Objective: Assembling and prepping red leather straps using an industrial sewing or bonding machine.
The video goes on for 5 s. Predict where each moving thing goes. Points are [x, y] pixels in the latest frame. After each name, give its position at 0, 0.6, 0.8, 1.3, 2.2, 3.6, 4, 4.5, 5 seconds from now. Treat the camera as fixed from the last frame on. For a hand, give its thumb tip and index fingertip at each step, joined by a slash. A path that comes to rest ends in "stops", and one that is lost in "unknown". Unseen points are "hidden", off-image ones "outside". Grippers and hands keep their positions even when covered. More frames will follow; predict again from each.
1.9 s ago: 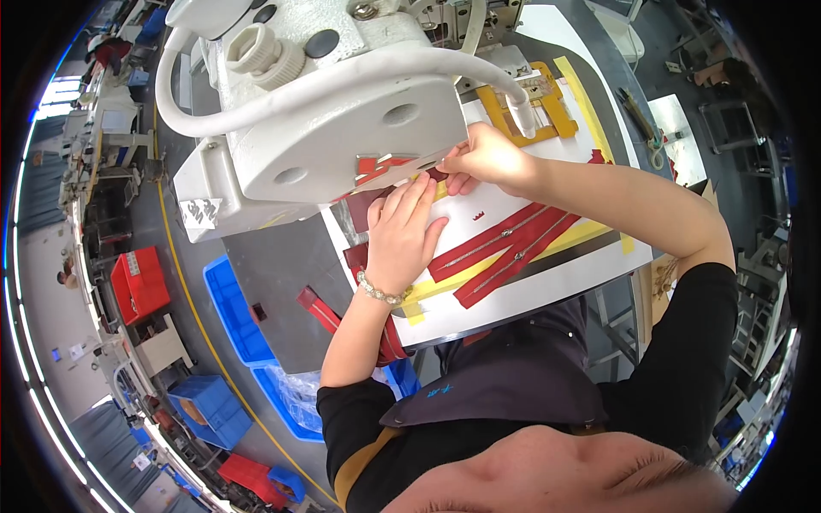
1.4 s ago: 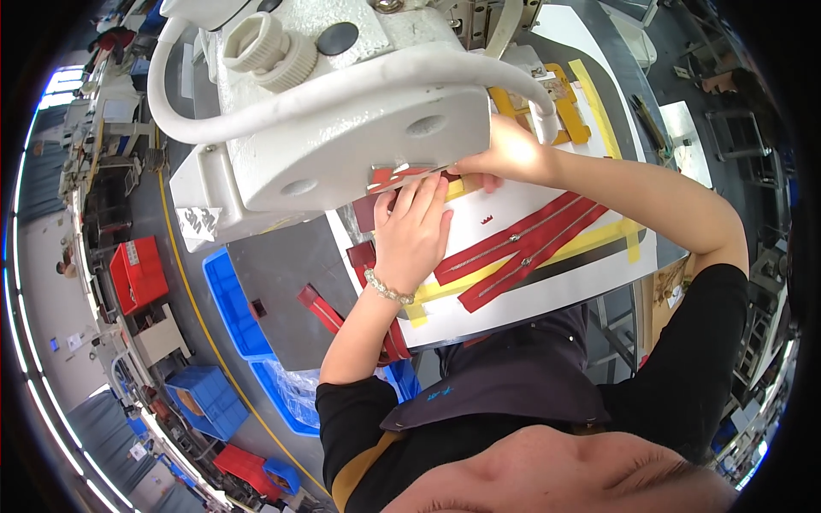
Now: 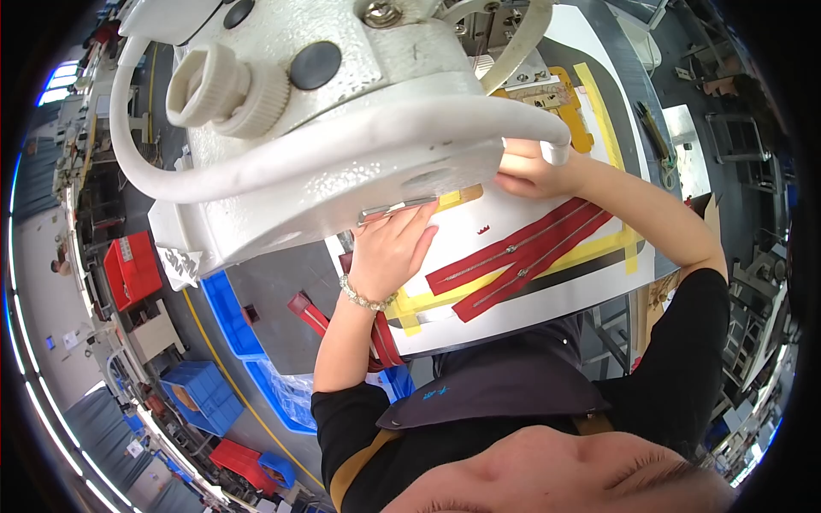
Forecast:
red zipper with metal teeth: hidden hidden hidden hidden [633, 193] [494, 146] [616, 134] [584, 134] [608, 129]
left hand: [429, 232]/[431, 200] [466, 278]/[478, 255] [460, 269]/[471, 251] [445, 266]/[458, 245] [444, 260]/[456, 239] [479, 254]/[482, 230] [487, 265]/[474, 206] [491, 264]/[488, 223] [483, 263]/[478, 219]
right hand: [499, 181]/[481, 169] [590, 236]/[580, 216] [591, 235]/[583, 215] [711, 245]/[713, 237] [638, 200]/[642, 193] [509, 143]/[516, 147] [494, 148]/[497, 136] [478, 140]/[464, 106] [512, 172]/[484, 161]

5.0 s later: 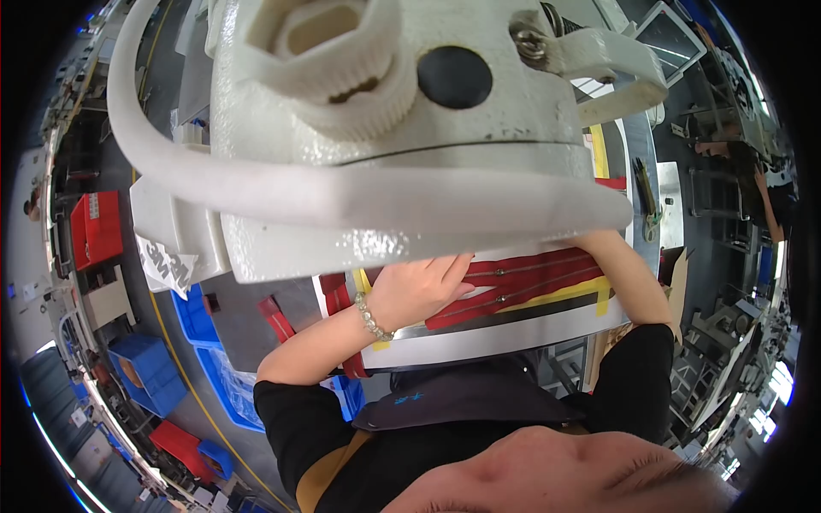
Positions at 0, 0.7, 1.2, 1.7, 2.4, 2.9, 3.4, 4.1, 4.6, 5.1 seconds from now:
red zipper with metal teeth: [611, 185] [623, 190] [615, 189] [618, 192] [622, 197] hidden hidden [619, 191] hidden hidden
right hand: [509, 206]/[485, 191] [511, 214]/[492, 194] [509, 218]/[490, 199] [513, 219]/[493, 197] [513, 216]/[492, 195] [515, 221]/[495, 198] [515, 222]/[494, 197] [515, 218]/[495, 197] [518, 219]/[499, 200] [509, 214]/[489, 196]

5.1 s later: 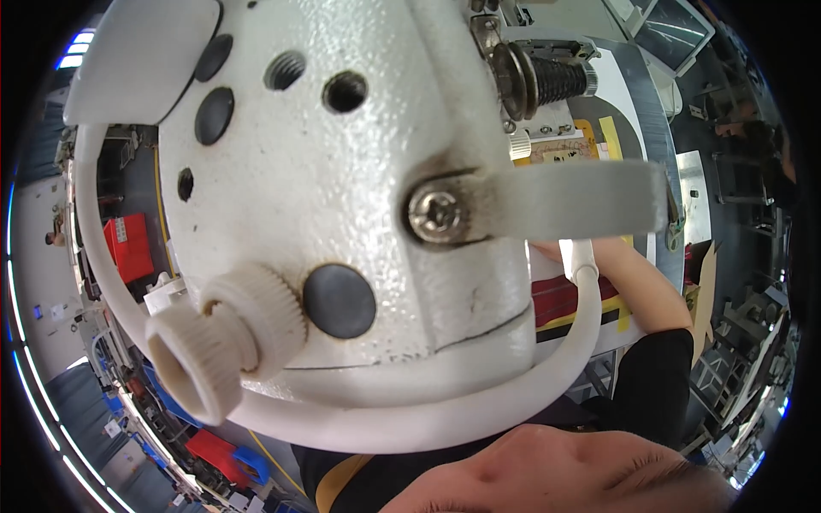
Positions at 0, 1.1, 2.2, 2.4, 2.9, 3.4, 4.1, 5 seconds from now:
red zipper with metal teeth: hidden [608, 203] [623, 206] [637, 210] hidden hidden hidden [557, 221]
left hand: [469, 311]/[476, 272] [478, 300]/[483, 270] [448, 312]/[453, 282] [481, 304]/[488, 277] [423, 279]/[423, 265] [427, 272]/[429, 257] [429, 256]/[433, 240] [435, 256]/[443, 236]
right hand: [524, 236]/[502, 221] [526, 240]/[505, 222] [512, 252]/[495, 234] [504, 252]/[488, 234] [519, 250]/[501, 239] [518, 241]/[499, 229] [510, 253]/[496, 243] [480, 252]/[470, 230]

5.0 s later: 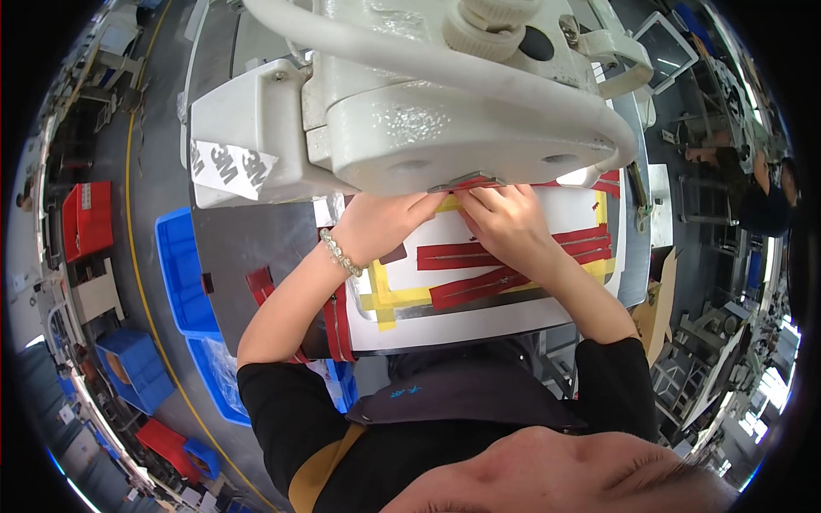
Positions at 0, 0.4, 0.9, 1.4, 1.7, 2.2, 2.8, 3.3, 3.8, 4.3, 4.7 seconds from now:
red zipper with metal teeth: [545, 183] [543, 181] [541, 179] [541, 178] [539, 174] [538, 169] stops
left hand: [426, 212]/[437, 193] [432, 218]/[444, 193] [426, 215]/[429, 183] [428, 212]/[438, 180] [426, 208]/[439, 177] [428, 206]/[438, 176] [416, 197]/[394, 168] [426, 217]/[428, 185] [433, 209]/[439, 178] [424, 201]/[434, 175] [423, 201]/[434, 175]

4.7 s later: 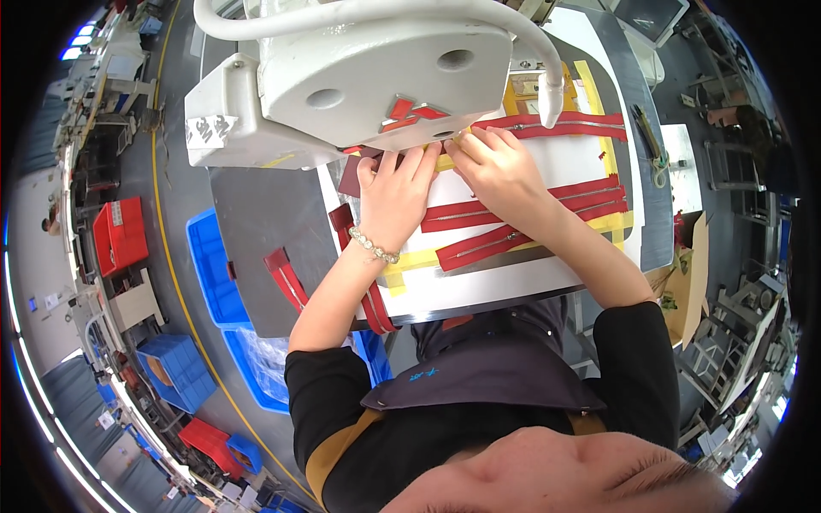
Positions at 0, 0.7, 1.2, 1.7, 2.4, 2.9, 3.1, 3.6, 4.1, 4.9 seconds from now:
red zipper with metal teeth: [530, 126] [543, 119] [554, 116] [554, 116] [534, 130] [593, 130] [590, 129] [530, 143] [528, 146] [546, 191]
small maroon leather tab: hidden hidden hidden hidden [447, 156] [447, 156] [447, 156] [446, 157] [444, 156] [478, 190]
left hand: [427, 172]/[433, 145] [422, 167]/[406, 141] [420, 164]/[415, 133] [428, 176]/[405, 140] [433, 196]/[411, 155] [433, 191]/[414, 157] [432, 190]/[413, 158] [432, 191]/[412, 157] [430, 190]/[412, 158] [445, 199]/[443, 168]
right hand: [470, 164]/[459, 147] [474, 161]/[470, 150] [472, 161]/[467, 147] [476, 166]/[469, 151] [487, 173]/[479, 162] [475, 121]/[474, 80] [493, 129]/[497, 97] [474, 147]/[488, 141] [473, 137]/[478, 140] [525, 204]/[519, 201]

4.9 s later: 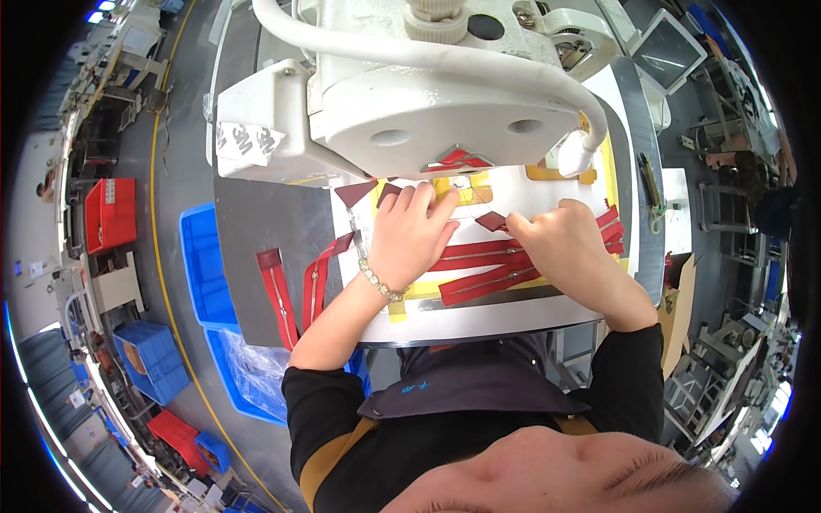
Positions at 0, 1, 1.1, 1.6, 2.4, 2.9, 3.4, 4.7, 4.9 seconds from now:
red zipper with metal teeth: [554, 228] [485, 309] [455, 324] [433, 306] [422, 299] [416, 302] stops
small maroon leather tab: [491, 221] [452, 250] [442, 258] [426, 257] [408, 246] [399, 247] stops
maroon leather rectangle: [355, 192] [355, 192] [355, 192] [355, 192] [355, 192] [361, 188] [361, 194] [349, 213] [343, 203]
left hand: [453, 224]/[456, 194] [438, 240]/[451, 226] [443, 244]/[459, 228] [426, 235]/[426, 233] [413, 220]/[403, 213] [384, 199]/[351, 169] [381, 198]/[356, 184] [365, 214]/[346, 195] [356, 207]/[340, 199]
right hand: [531, 238]/[527, 235] [500, 354]/[474, 342] [475, 372]/[444, 359] [453, 371]/[422, 330] [484, 344]/[457, 316] [470, 284]/[443, 273] [454, 283]/[433, 270] unknown

